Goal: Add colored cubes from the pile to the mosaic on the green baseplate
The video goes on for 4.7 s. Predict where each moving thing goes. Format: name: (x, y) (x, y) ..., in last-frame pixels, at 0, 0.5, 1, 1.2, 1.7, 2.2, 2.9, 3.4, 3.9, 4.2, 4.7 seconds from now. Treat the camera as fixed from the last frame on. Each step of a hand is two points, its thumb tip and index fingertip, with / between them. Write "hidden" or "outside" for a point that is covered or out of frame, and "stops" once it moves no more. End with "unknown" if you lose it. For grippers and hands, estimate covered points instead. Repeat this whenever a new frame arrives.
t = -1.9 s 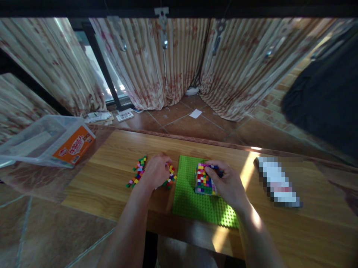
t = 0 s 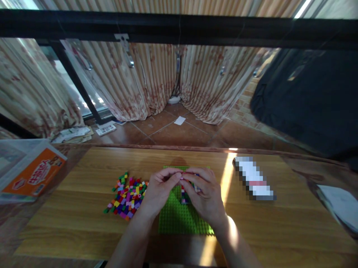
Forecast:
pink cube: (182, 178) (194, 176) (188, 175) (187, 174) (188, 174) (188, 174) (188, 174) hidden hidden hidden hidden
orange cube: hidden hidden hidden hidden hidden hidden hidden (175, 172) (182, 173) (199, 172) (193, 175)
left hand: (183, 175)/(185, 174) (177, 173)/(179, 171) (182, 177)/(185, 173) (182, 177)/(185, 173) (176, 177)/(180, 172) (154, 180)/(158, 178) (154, 179)/(158, 181) (175, 173)/(177, 169) (183, 175)/(185, 173) (177, 174)/(179, 171) (182, 177)/(184, 172)
right hand: (182, 181)/(179, 178) (196, 176)/(195, 176) (191, 176)/(192, 174) (189, 177)/(191, 171) (188, 179)/(190, 173) (194, 173)/(194, 170) (193, 175)/(192, 173) (186, 179)/(182, 178) (189, 178)/(185, 175) (204, 174)/(199, 171) (195, 176)/(193, 177)

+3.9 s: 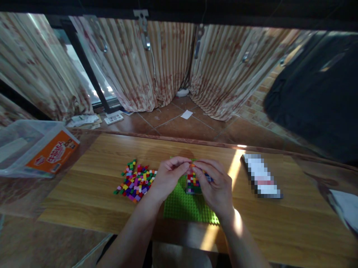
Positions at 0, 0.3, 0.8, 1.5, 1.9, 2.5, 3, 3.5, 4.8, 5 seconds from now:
orange cube: (190, 163) (207, 164) (199, 167) (197, 167) (197, 168) hidden hidden hidden hidden hidden
left hand: (191, 165)/(192, 163) (184, 164)/(186, 161) (188, 168)/(191, 164) (190, 169)/(192, 165) (190, 169)/(193, 166) (188, 169)/(191, 165) (173, 162)/(176, 159) (163, 172)/(169, 173) (192, 169)/(191, 164) (197, 169)/(195, 166)
right hand: (197, 169)/(193, 165) (211, 166)/(206, 163) (202, 168)/(200, 168) (198, 168)/(197, 164) (198, 169)/(197, 165) (201, 164)/(196, 164) (200, 163)/(196, 165) (200, 163)/(196, 166) (196, 169)/(191, 164) (196, 170)/(192, 165)

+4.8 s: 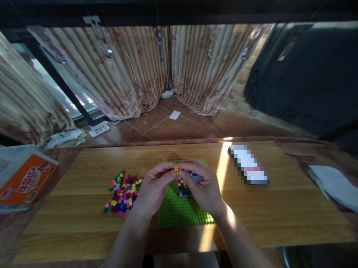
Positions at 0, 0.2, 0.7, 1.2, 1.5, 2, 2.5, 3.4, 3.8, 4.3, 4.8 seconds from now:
yellow cube: (176, 169) (179, 171) (186, 169) (191, 163) (192, 166) (190, 170) (190, 168) (190, 168) (190, 167) (190, 167) hidden
right hand: (182, 172)/(176, 167) (182, 173)/(177, 168) (191, 167)/(187, 164) (196, 166)/(191, 162) (196, 167)/(191, 166) (194, 169)/(191, 171) (190, 168)/(191, 166) (193, 169)/(190, 163) (191, 169)/(188, 166) (190, 167)/(188, 165) (189, 168)/(184, 163)

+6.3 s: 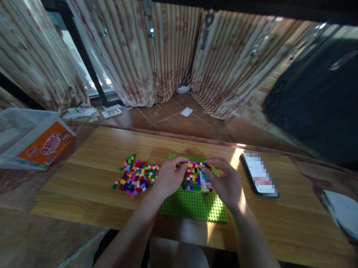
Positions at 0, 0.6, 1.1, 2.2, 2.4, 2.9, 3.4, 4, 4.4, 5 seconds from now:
red cube: hidden hidden hidden hidden hidden hidden hidden (194, 168) (197, 167) (208, 165)
left hand: (186, 164)/(191, 163) (188, 162)/(192, 163) (193, 160)/(196, 162) (197, 162)/(200, 163) (193, 157)/(197, 157) (161, 163)/(165, 162) (166, 166)/(170, 167) (195, 170)/(194, 164) (198, 171)/(197, 165) (186, 160)/(186, 157)
right hand: (205, 167)/(205, 163) (204, 163)/(200, 162) (203, 162)/(199, 162) (201, 162)/(196, 161) (209, 157)/(199, 159) (206, 159)/(198, 162) (209, 158)/(202, 162) (196, 172)/(191, 164) (199, 172)/(193, 168) (208, 168)/(208, 166)

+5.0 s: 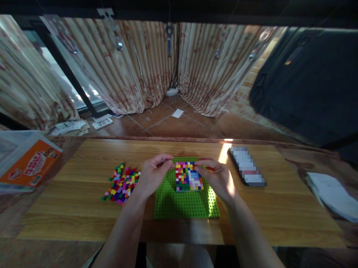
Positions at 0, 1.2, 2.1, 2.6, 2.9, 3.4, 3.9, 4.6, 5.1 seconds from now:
yellow cube: hidden hidden (155, 180) (156, 173) (162, 165) (180, 168) (184, 166) (202, 161) (197, 164)
orange cube: hidden hidden hidden hidden hidden (174, 168) (179, 167) (165, 163) (165, 163)
left hand: (173, 162)/(174, 160) (154, 164)/(158, 162) (152, 181)/(154, 182) (152, 175)/(155, 176) (161, 168)/(164, 168) (176, 171)/(181, 161) (178, 169)/(181, 162) (168, 165)/(171, 161) (167, 165)/(171, 160)
right hand: (195, 167)/(195, 165) (194, 166)/(195, 158) (196, 161)/(197, 157) (194, 162)/(193, 159) (197, 162)/(195, 158) (183, 171)/(175, 164) (187, 169)/(181, 166) (204, 163)/(202, 162) (196, 167)/(197, 164)

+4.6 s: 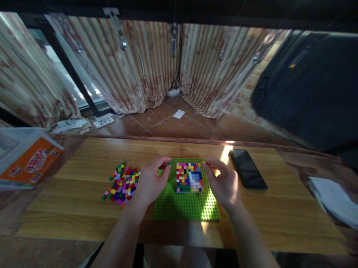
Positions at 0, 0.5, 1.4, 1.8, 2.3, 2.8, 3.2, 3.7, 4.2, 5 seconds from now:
green cube: hidden hidden hidden hidden (181, 168) (193, 163) (205, 164) (201, 166) (201, 165) (198, 165)
orange cube: (166, 164) (166, 164) (168, 164) (172, 165) (179, 169) (175, 165) (171, 163) (170, 163) (170, 164) (173, 165)
left hand: (169, 166)/(172, 161) (168, 166)/(172, 161) (169, 166)/(174, 161) (174, 168)/(177, 161) (177, 172)/(182, 162) (176, 168)/(178, 160) (172, 166)/(175, 160) (171, 166)/(175, 161) (170, 166)/(175, 162) (173, 167)/(178, 164)
right hand: (206, 165)/(203, 163) (197, 168)/(199, 166) (196, 169)/(198, 159) (196, 166)/(194, 158) (184, 172)/(178, 167) (196, 167)/(190, 160) (207, 167)/(205, 165) (200, 170)/(201, 167) (202, 168)/(202, 165) (197, 164)/(198, 164)

